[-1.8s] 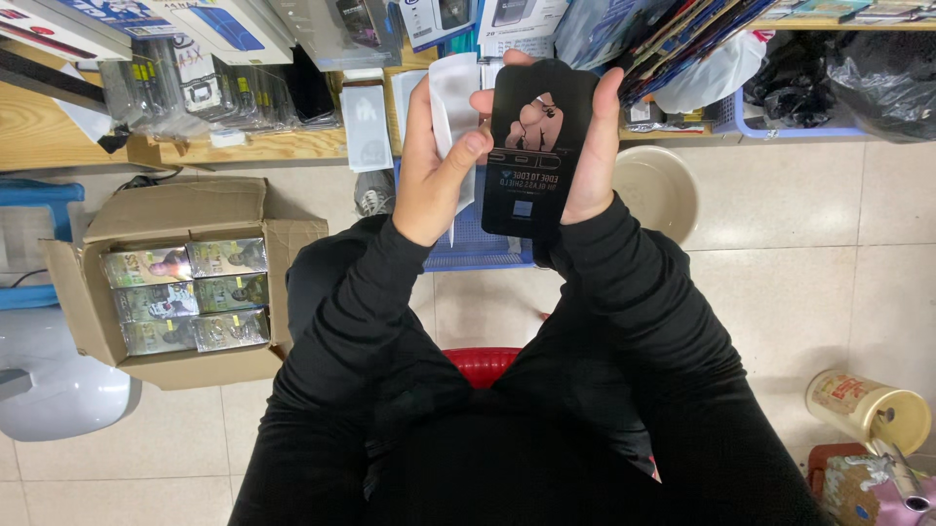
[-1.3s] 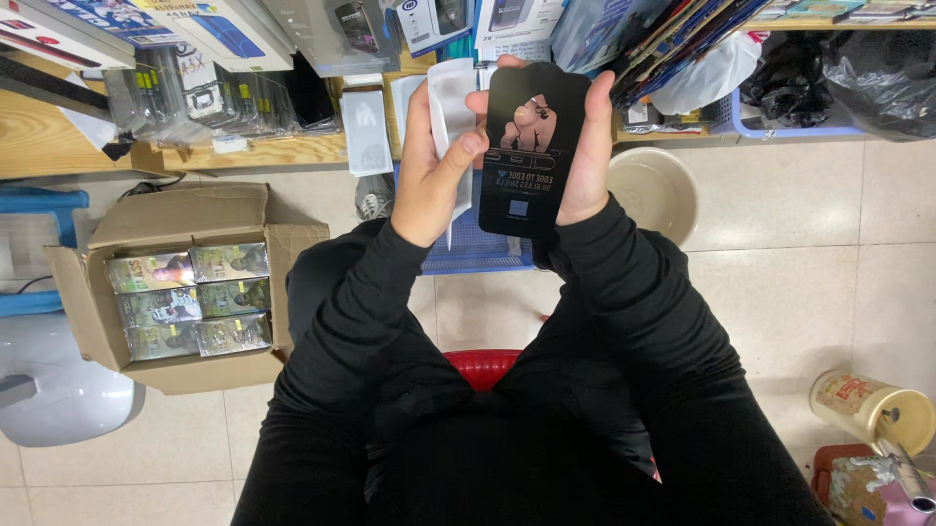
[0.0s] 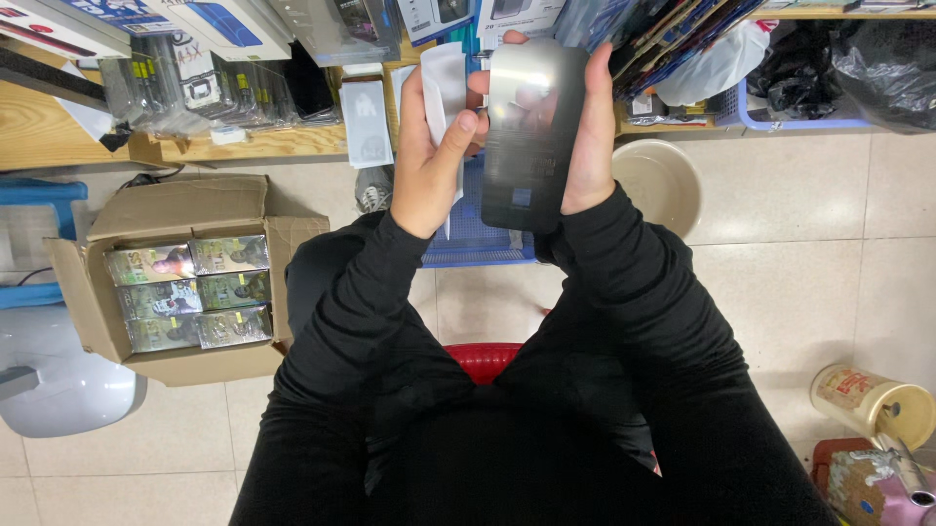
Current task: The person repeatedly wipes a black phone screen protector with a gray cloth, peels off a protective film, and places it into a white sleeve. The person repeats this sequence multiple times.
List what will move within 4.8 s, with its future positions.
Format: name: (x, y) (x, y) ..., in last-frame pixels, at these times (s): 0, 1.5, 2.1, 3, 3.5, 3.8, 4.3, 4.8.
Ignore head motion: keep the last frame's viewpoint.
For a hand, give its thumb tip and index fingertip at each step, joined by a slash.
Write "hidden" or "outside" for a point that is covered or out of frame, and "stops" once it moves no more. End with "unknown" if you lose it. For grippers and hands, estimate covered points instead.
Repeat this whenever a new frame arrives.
black screen protector: (531, 137) (482, 135) (485, 136) (480, 112) (470, 158) (451, 118) (391, 90) (440, 89)
white sleeve: (446, 117) (470, 241) (472, 243) (474, 139) (447, 71) (423, 23) outside (398, 25)
gray cloth: hidden hidden hidden hidden hidden hidden outside (502, 4)
left hand: (467, 119)/(451, 69) (432, 132)/(518, 141) (436, 124)/(519, 129) (491, 140)/(493, 82) (423, 116)/(509, 97) (384, 72)/(487, 49) (320, 43)/(423, 22) (398, 40)/(462, 21)
right hand: (610, 55)/(513, 48) (541, 110)/(541, 55) (540, 106)/(540, 40) (482, 107)/(505, 44) (543, 81)/(526, 55) (532, 6)/(500, 3) outside/(407, 3) (522, 27)/(520, 8)

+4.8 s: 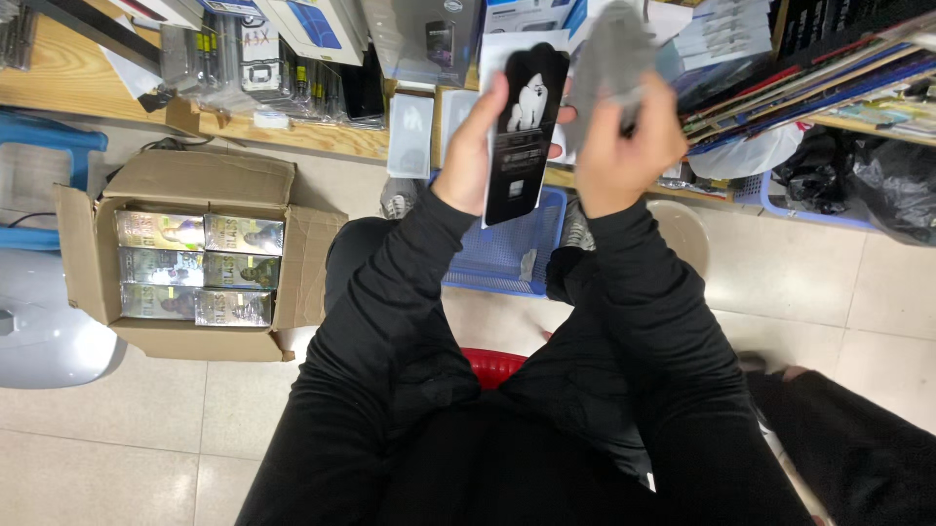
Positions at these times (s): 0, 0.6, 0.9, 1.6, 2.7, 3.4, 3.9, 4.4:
black screen protector: (524, 134) (476, 86) (464, 92) (516, 123) (537, 158) (493, 114) (525, 192) (447, 88)
white sleeve: (500, 70) (426, 64) (407, 50) (481, 80) (507, 104) (452, 67) (498, 132) (403, 102)
gray cloth: (608, 76) (505, 176) (529, 192) (582, 142) (579, 139) (602, 134) (583, 103) (508, 173)
left hand: (501, 85)/(557, 76) (422, 56)/(509, 33) (413, 45)/(488, 16) (474, 86)/(521, 38) (514, 104)/(548, 59) (459, 64)/(518, 40) (509, 113)/(536, 92) (384, 45)/(473, 19)
right hand: (622, 99)/(626, 84) (478, 215)/(460, 203) (546, 188)/(545, 177) (553, 138)/(563, 137) (552, 121)/(545, 121) (586, 109)/(583, 131) (521, 141)/(533, 109) (469, 230)/(446, 216)

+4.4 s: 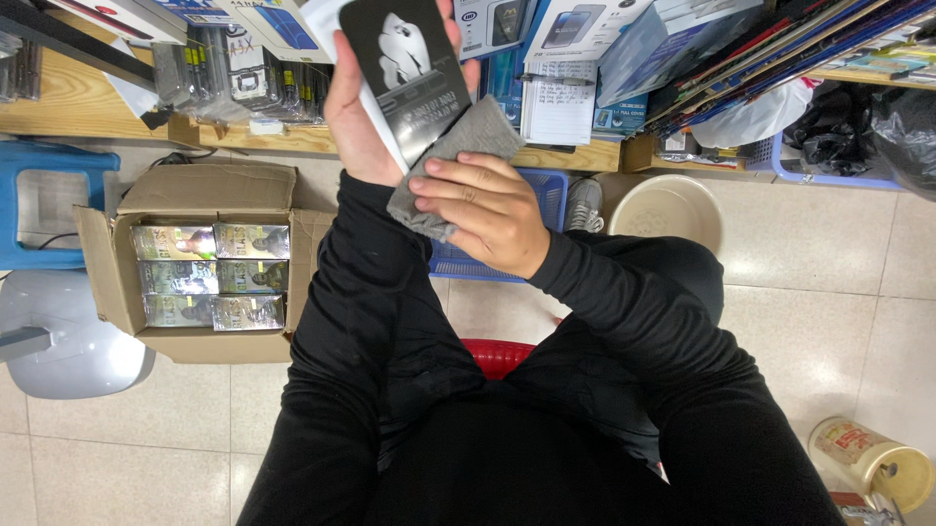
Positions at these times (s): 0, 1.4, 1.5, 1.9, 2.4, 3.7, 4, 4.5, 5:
black screen protector: (411, 80) (447, 103) (448, 104) (461, 108) hidden (602, 135) (623, 102) (599, 137) (605, 131)
white sleeve: (369, 99) (382, 56) (380, 45) (402, 50) (487, 78) (512, 143) (468, 103) (474, 114) (483, 110)
gray cloth: (456, 164) outside outside outside stops
left hand: (341, 43)/(430, 7) (388, 60)/(471, 34) (391, 57)/(480, 33) (410, 59)/(490, 34) (511, 96)/(501, 38) (503, 99)/(506, 90) (454, 62)/(475, 87) (465, 69)/(483, 78) (485, 77)/(492, 64)
right hand: (440, 223)/(418, 211) outside outside/(516, 2) (574, 38)/(579, 19) (542, 85)/(540, 21) (694, 123)/(609, 41) (673, 126)/(597, 29) (701, 87)/(574, 44) (719, 61)/(585, 39)

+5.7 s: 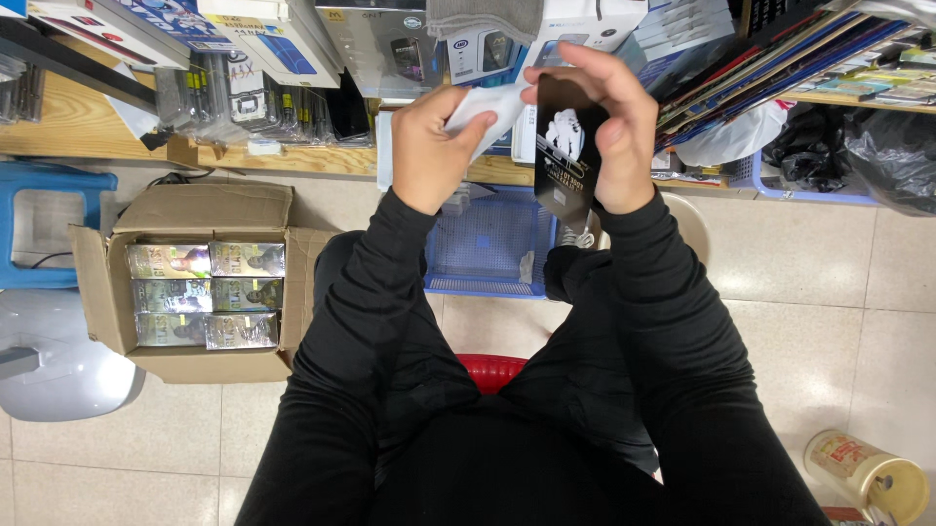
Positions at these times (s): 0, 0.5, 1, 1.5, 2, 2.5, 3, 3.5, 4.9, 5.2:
black screen protector: (567, 150) (565, 151) (644, 88) (618, 80) (598, 94) (536, 101) (535, 116) (533, 92) hidden hidden
white sleeve: (487, 117) (502, 125) (495, 126) (513, 126) (521, 136) (515, 154) (510, 202) (500, 183) (471, 94) (504, 94)
left hand: (489, 120)/(481, 119) (507, 139)/(490, 136) (509, 122)/(497, 141) (508, 130)/(515, 125) (522, 141)/(529, 132) (514, 126)/(471, 157) (522, 136)/(466, 154) (519, 142)/(482, 160) (445, 87)/(419, 74) (486, 104)/(445, 68)
right hand: (613, 140)/(557, 55) (580, 136)/(557, 47) (768, 51)/(681, 14) (731, 42)/(686, 38) (679, 49)/(686, 42) (574, 79)/(568, 47) (588, 83)/(560, 51) (584, 89)/(562, 45) (510, 145)/(513, 139) (526, 106)/(555, 82)

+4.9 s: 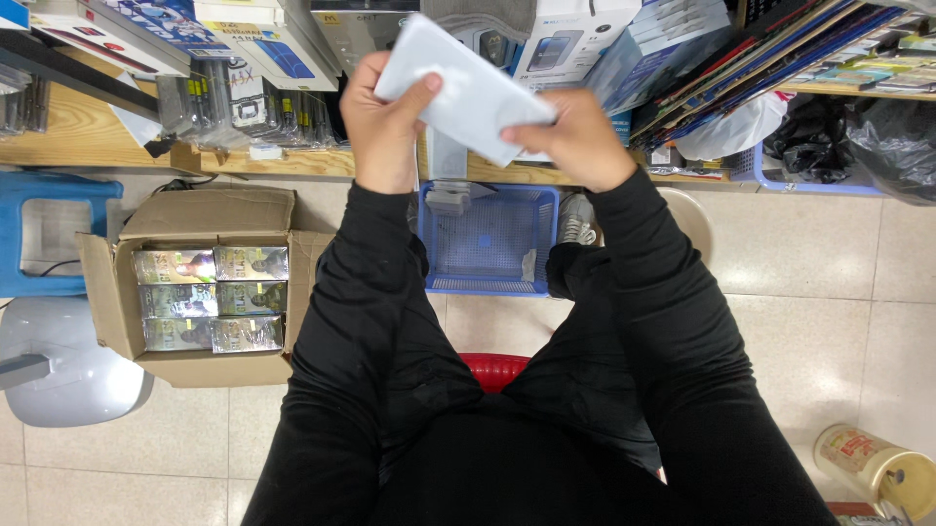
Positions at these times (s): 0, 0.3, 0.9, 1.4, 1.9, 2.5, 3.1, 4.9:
white sleeve: (465, 92) (498, 91) (513, 101) (513, 100) (505, 97) (487, 86) (514, 101) (422, 156)
left hand: (438, 85)/(413, 74) (480, 101)/(438, 66) (495, 111)/(448, 89) (477, 102)/(465, 81) (457, 96)/(455, 68) (438, 86)/(392, 30) (505, 115)/(450, 108) (543, 173)/(559, 168)
right hand: (506, 142)/(509, 136) (520, 102)/(549, 78) (531, 112)/(566, 98) (549, 108)/(559, 87) (552, 106)/(552, 82) (505, 150)/(550, 65) (518, 114)/(569, 96) (485, 159)/(490, 141)

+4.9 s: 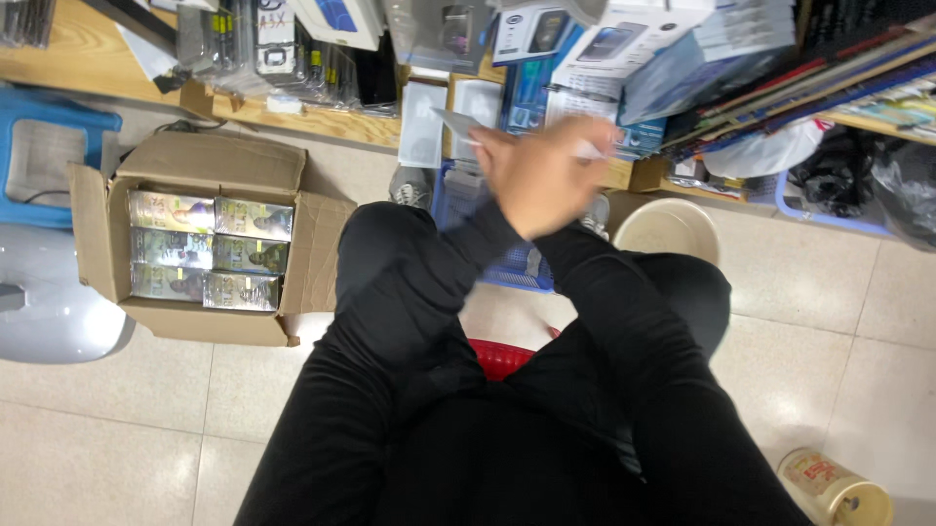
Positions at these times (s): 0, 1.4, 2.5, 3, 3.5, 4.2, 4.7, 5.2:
white sleeve: (465, 127) (425, 111) stops
white sleeve: (477, 102) (472, 116) (456, 90) (522, 76) (534, 109) (545, 120) (562, 136) (582, 210)
black screen protector: hidden hidden hidden hidden hidden hidden (594, 42) (635, 126)
left hand: (595, 162)/(615, 159) (628, 283)/(631, 258) (415, 5)/outside (473, 30)/outside (488, 55)/(575, 27) (505, 70)/(591, 42) (535, 98)/(617, 110) (557, 154)/(605, 149)
right hand: (529, 139)/(538, 121) (458, 157)/(496, 132) (484, 132)/(479, 143) (551, 149)/(551, 168) (551, 183)/(539, 192) (540, 191)/(524, 188) (552, 196)/(541, 185) (710, 158)/(636, 77)

